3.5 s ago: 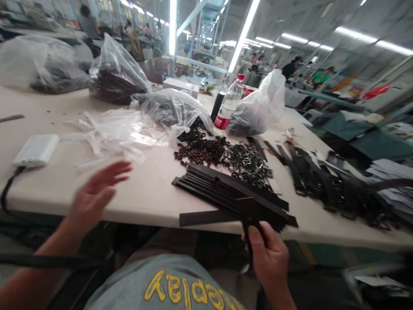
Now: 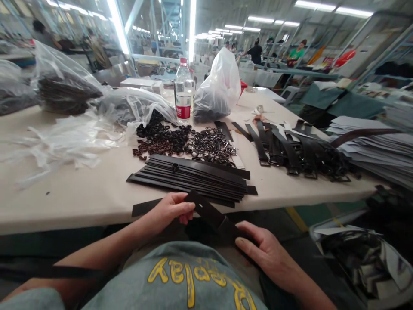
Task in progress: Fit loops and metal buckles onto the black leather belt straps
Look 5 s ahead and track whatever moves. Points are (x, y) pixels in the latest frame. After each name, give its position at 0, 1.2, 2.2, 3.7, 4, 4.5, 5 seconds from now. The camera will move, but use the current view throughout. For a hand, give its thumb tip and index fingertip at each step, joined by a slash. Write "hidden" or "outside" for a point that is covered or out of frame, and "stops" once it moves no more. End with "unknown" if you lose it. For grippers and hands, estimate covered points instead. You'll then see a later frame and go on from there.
black leather belt strap: (219, 224) hidden (221, 221) (226, 222) (228, 222) (227, 221) (229, 208)
metal buckle: hidden hidden hidden (198, 170) (201, 183) (209, 193) (217, 196)
left hand: (198, 205)/(194, 211) (143, 159)/(144, 158) (202, 155)/(204, 156) (200, 170)/(196, 167) (204, 183)/(203, 180) (208, 184)/(211, 179) (219, 187)/(226, 188)

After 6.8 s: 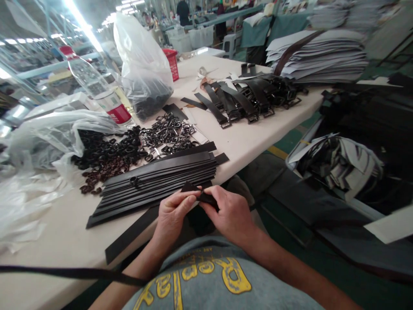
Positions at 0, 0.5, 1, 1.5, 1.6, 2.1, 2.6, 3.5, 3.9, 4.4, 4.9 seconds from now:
black leather belt strap: (206, 198) (204, 200) (202, 202) (201, 203) (202, 204) (201, 200) (204, 214) (200, 231) (166, 169) (185, 168) (180, 161)
metal buckle: hidden (204, 198) (197, 205) (200, 205) (200, 205) (198, 205) (209, 202) (195, 228) (164, 201) (190, 199) (187, 191)
left hand: (194, 196)/(196, 194) (200, 200)/(201, 196) (195, 196)/(193, 190) (195, 204)/(194, 201) (195, 205)/(193, 201) (189, 199)/(188, 196) (195, 214)/(194, 195) (187, 243)/(189, 248) (170, 204)/(178, 215) (191, 207)/(195, 213) (187, 202)/(195, 205)
right hand: (204, 202)/(204, 200) (201, 206)/(196, 208) (201, 206)/(198, 213) (201, 206)/(204, 216) (201, 210)/(203, 219) (198, 207)/(202, 215) (201, 211)/(209, 221) (207, 231)/(218, 231) (170, 186)/(171, 190) (180, 205)/(176, 195) (179, 190)/(175, 194)

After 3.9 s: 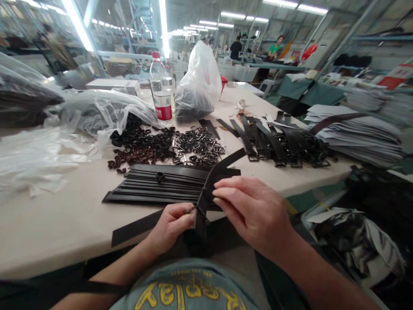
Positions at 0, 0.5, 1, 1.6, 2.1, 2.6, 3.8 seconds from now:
black leather belt strap: (210, 183) (218, 186) (217, 179) (207, 165) (207, 169) (208, 176) (207, 175)
metal buckle: (199, 211) (215, 218) (215, 209) (207, 190) (208, 196) (211, 206) hidden
black leather loop: (160, 178) (160, 178) (160, 178) (160, 177) (178, 190) (184, 200) (206, 206)
left hand: (201, 216)/(201, 228) (213, 226)/(213, 233) (215, 221)/(215, 225) (159, 182)/(161, 178) (179, 191)/(176, 192) (192, 196)/(192, 196) (202, 210)/(203, 201)
right hand: (220, 203)/(213, 206) (210, 222)/(202, 208) (211, 206)/(201, 207) (202, 189)/(197, 192) (205, 194)/(196, 194) (202, 210)/(200, 215) (198, 211)/(199, 217)

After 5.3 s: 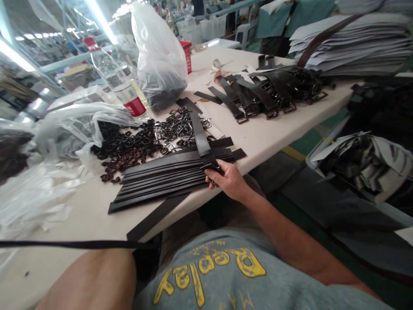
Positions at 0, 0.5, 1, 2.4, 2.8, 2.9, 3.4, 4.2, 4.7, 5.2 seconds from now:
black leather belt strap: (202, 142) (202, 142) (184, 169) (171, 176) (162, 191) (158, 193) (244, 67) (247, 96) stops
black leather loop: (210, 165) (210, 169) (199, 190) hidden hidden hidden hidden hidden hidden hidden
black leather belt strap: hidden hidden hidden hidden hidden hidden (182, 154) (181, 154) (189, 158) (204, 167)
right hand: (205, 173)/(210, 176) (206, 173)/(209, 177) (196, 197)/(201, 205) unknown

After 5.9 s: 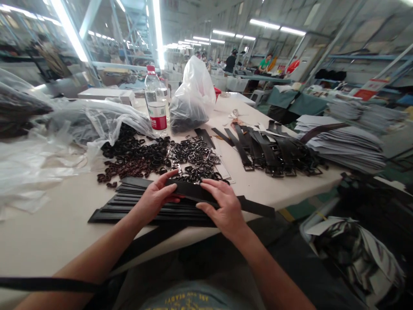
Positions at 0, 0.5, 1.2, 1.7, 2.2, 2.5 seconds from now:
black leather belt strap: (210, 195) (221, 206) (209, 211) (227, 201) (221, 203) (222, 198)
black leather loop: hidden hidden (193, 204) (219, 197) (214, 198) (215, 195)
black leather loop: hidden hidden hidden hidden (165, 171) (169, 162)
left hand: (179, 186)/(178, 172) (183, 192)/(184, 177) (190, 212)/(195, 215) (167, 174)/(167, 173) (163, 171)/(165, 173) (168, 165)/(168, 165)
right hand: (201, 200)/(203, 185) (187, 195)/(187, 189) (202, 204)/(199, 205) (222, 199)/(220, 200) (216, 201)/(215, 201) (218, 199)/(216, 198)

